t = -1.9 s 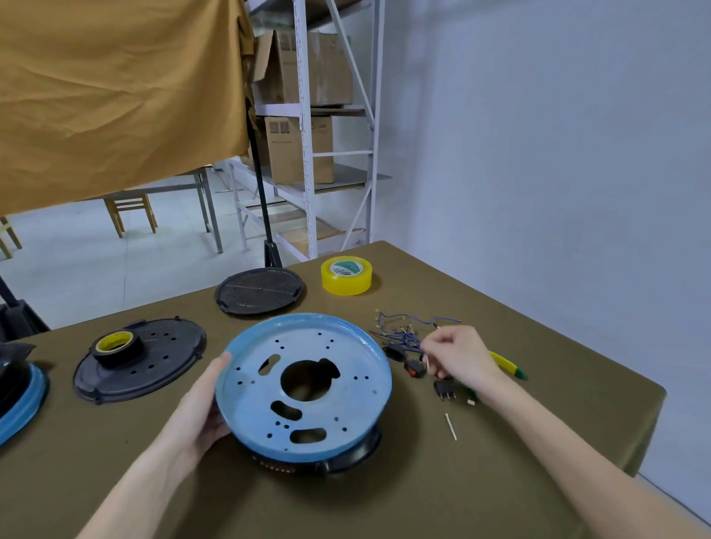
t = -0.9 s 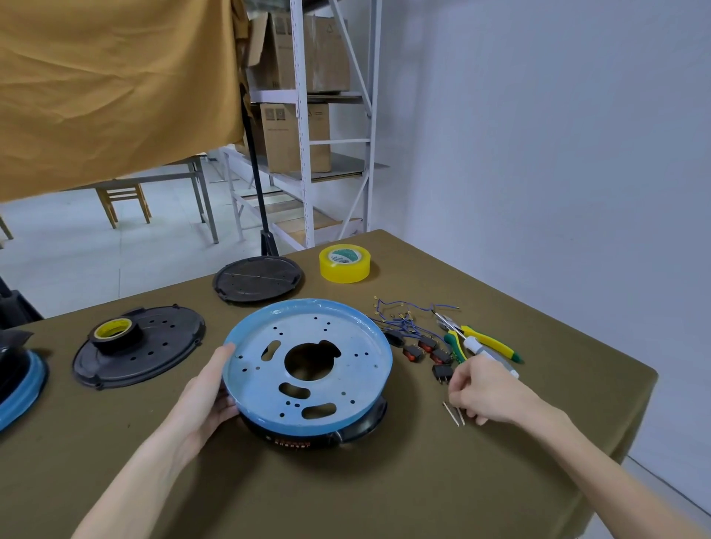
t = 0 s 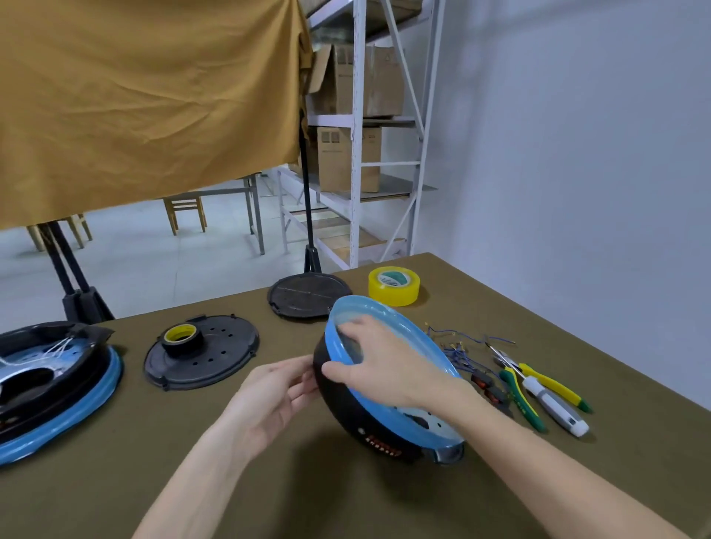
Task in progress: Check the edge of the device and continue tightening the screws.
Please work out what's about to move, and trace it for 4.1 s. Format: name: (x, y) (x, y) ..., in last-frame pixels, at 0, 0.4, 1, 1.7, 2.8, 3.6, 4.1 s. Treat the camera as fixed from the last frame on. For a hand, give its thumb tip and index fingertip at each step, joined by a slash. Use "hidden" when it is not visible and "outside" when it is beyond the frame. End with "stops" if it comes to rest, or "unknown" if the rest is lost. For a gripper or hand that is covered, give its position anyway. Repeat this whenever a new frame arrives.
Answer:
round blue and black device: (387, 383) (432, 366) (430, 371) (402, 403) (402, 403) (402, 403) (399, 397)
gray and white screwdriver: (544, 396) (544, 396) (544, 396) (544, 396) (545, 393) (497, 318) (459, 334)
small white cap nut: hidden hidden (338, 341) (374, 386) (538, 434) stops
left hand: (313, 364)/(326, 364) (363, 344)/(370, 346) (335, 339)/(343, 340) (367, 389)/(375, 394) (372, 393)/(385, 389) (459, 459)/(433, 419) (429, 471)/(417, 396)
right hand: (322, 361)/(337, 344) (404, 333)/(411, 345) (398, 338)/(405, 346) (378, 376)/(373, 383) (538, 411)/(537, 399) (494, 325)/(498, 317) (443, 288)/(432, 304)

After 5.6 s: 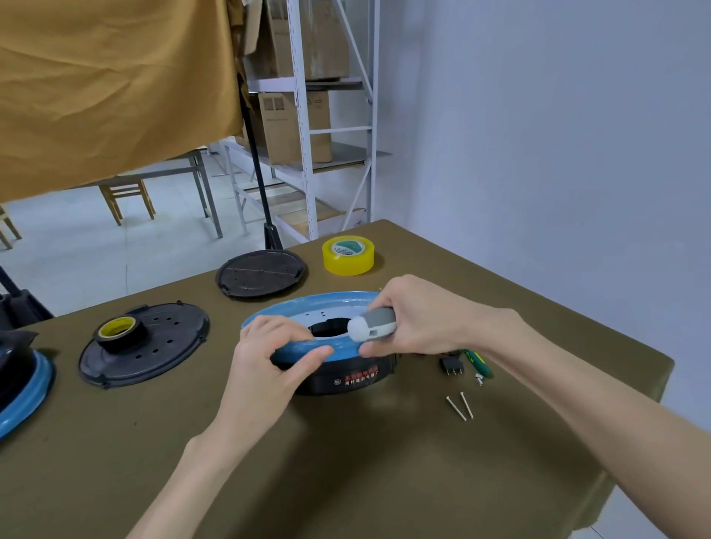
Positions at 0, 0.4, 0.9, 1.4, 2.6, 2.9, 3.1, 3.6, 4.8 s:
round blue and black device: (328, 339) (346, 280) (351, 281) (340, 339) (330, 362) (353, 404) (352, 406) (356, 407) (361, 415)
gray and white screwdriver: (375, 325) (402, 233) (390, 238) (363, 362) (314, 302) (277, 287) (266, 290) (260, 294) (244, 309)
left hand: (329, 346)/(312, 345) (336, 351)/(342, 336) (351, 316)/(354, 302) (327, 399)/(362, 404) (268, 362)/(277, 392) (271, 351)/(292, 397) (273, 361)/(295, 397) (273, 365)/(294, 403) (281, 375)/(303, 409)
right hand: (360, 352)/(388, 343) (366, 253)/(396, 251) (366, 259)/(401, 261) (346, 370)/(378, 372) (306, 255)/(292, 285) (283, 234)/(279, 258) (274, 242)/(272, 265) (273, 248)/(272, 270) (257, 244)/(239, 279)

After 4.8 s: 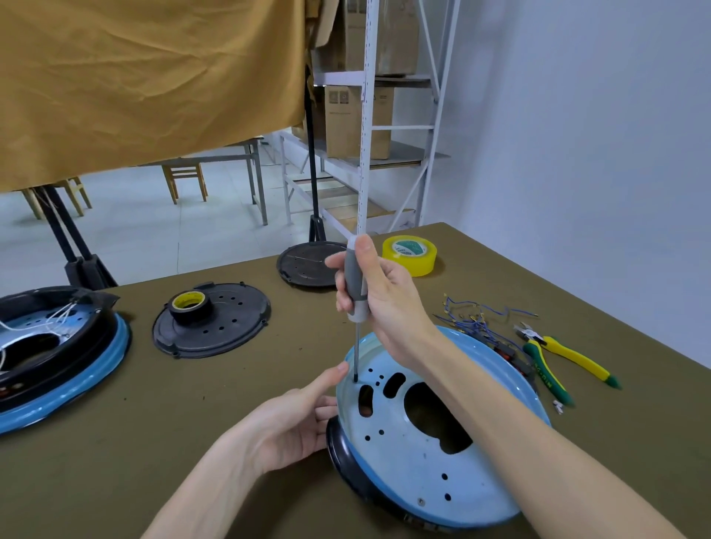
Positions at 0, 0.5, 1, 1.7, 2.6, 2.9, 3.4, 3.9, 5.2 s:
gray and white screwdriver: (358, 300) (360, 303) (364, 308) (370, 310) (372, 304) (375, 312) (369, 313) (369, 314) (377, 313)
right hand: (357, 234)/(329, 268) (369, 229)/(337, 270) (334, 248)/(373, 273) (367, 310)/(367, 293) (368, 303)/(345, 267) (357, 296)/(359, 276) (364, 314)/(343, 286) (343, 296)/(362, 274) (347, 278)/(380, 277)

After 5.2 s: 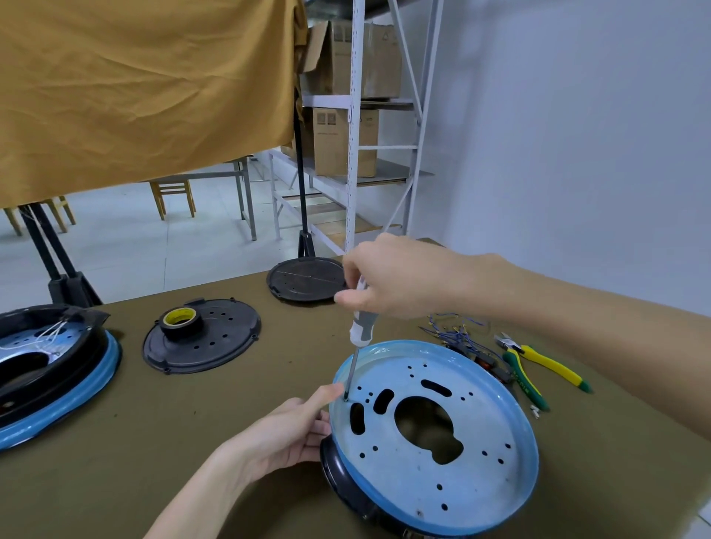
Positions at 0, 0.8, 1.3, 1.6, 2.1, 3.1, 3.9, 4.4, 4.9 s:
round blue and black device: (431, 438) (432, 437) (432, 439) (432, 438) (432, 437) (431, 436) (426, 438) (393, 413) (394, 413)
gray and white screwdriver: (362, 325) (362, 327) (360, 325) (363, 327) (360, 325) (358, 324) (465, 289) (478, 355) (485, 362)
left hand: (349, 386)/(353, 425) (346, 391)/(355, 426) (347, 391)/(354, 427) (347, 390)/(355, 428) (347, 391)/(355, 428) (346, 389)/(353, 428) (344, 392)/(351, 422) (324, 378)/(333, 403) (324, 377)/(330, 408)
right hand: (334, 293)/(365, 291) (330, 284)/(372, 289) (347, 315)/(344, 290) (331, 289)/(365, 284) (341, 305)/(345, 292) (340, 332)/(334, 296) (469, 285)/(464, 292) (480, 372)/(482, 355) (475, 336)/(477, 323)

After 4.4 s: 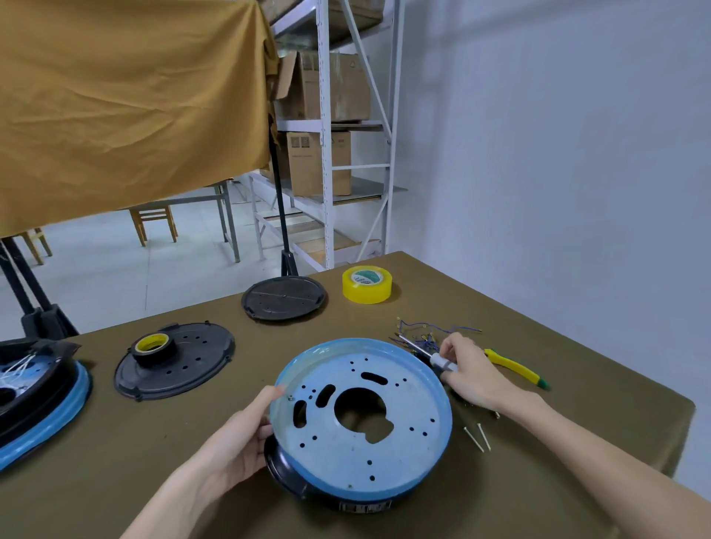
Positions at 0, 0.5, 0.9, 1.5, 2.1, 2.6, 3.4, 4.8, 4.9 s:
round blue and black device: (360, 422) (362, 423) (364, 424) (370, 424) (370, 425) (370, 426) (371, 426) (394, 410) (398, 407)
gray and white screwdriver: (441, 361) (446, 368) (452, 374) stops
left hand: (291, 393)/(303, 418) (291, 392)/(301, 423) (290, 390)/(305, 422) (287, 387)/(303, 425) (287, 390)/(304, 423) (287, 389)/(306, 422) (285, 389)/(306, 421) (308, 376)/(326, 375) (314, 376)/(333, 372)
right hand: (444, 377)/(445, 361) (438, 343)/(438, 331) (289, 389)/(294, 388) (286, 393)/(300, 397) (285, 392)/(295, 394) (291, 396)/(286, 397) (283, 399)/(288, 396) (340, 348)/(330, 358) (350, 342)/(339, 354)

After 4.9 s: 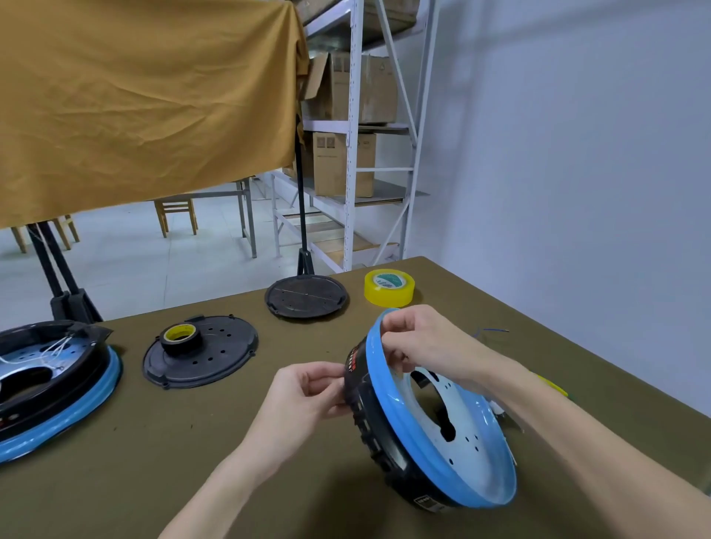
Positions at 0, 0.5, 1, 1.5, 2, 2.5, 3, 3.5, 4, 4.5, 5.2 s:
round blue and black device: (425, 415) (441, 406) (387, 438) stops
gray and white screwdriver: (478, 385) (478, 385) (478, 385) (478, 385) (478, 385) (478, 385) (478, 385) (478, 385) (476, 381) (490, 341) (455, 369)
long silver screw: hidden hidden (316, 410) (332, 373) (397, 393) (460, 412) (523, 432) (513, 450) stops
small white cap nut: hidden (356, 372) (298, 381) (317, 371) (394, 365) (524, 423) hidden hidden hidden hidden hidden
left hand: (343, 377)/(363, 375) (354, 373)/(367, 381) (294, 379)/(305, 382) (314, 379)/(325, 374) (339, 402)/(354, 386) (310, 397)/(341, 410) (307, 398)/(340, 413) (307, 398)/(337, 415) (305, 401)/(338, 417) (311, 396)/(338, 407) (374, 432)/(384, 431)
right hand: (383, 346)/(372, 357) (380, 342)/(396, 345) (305, 380)/(315, 406) (358, 375)/(335, 374) (397, 362)/(398, 375) (532, 419)/(528, 423) (524, 443)/(520, 408) (517, 440)/(516, 454) (476, 374)/(494, 369) (484, 336)/(494, 348) (439, 393)/(468, 390)

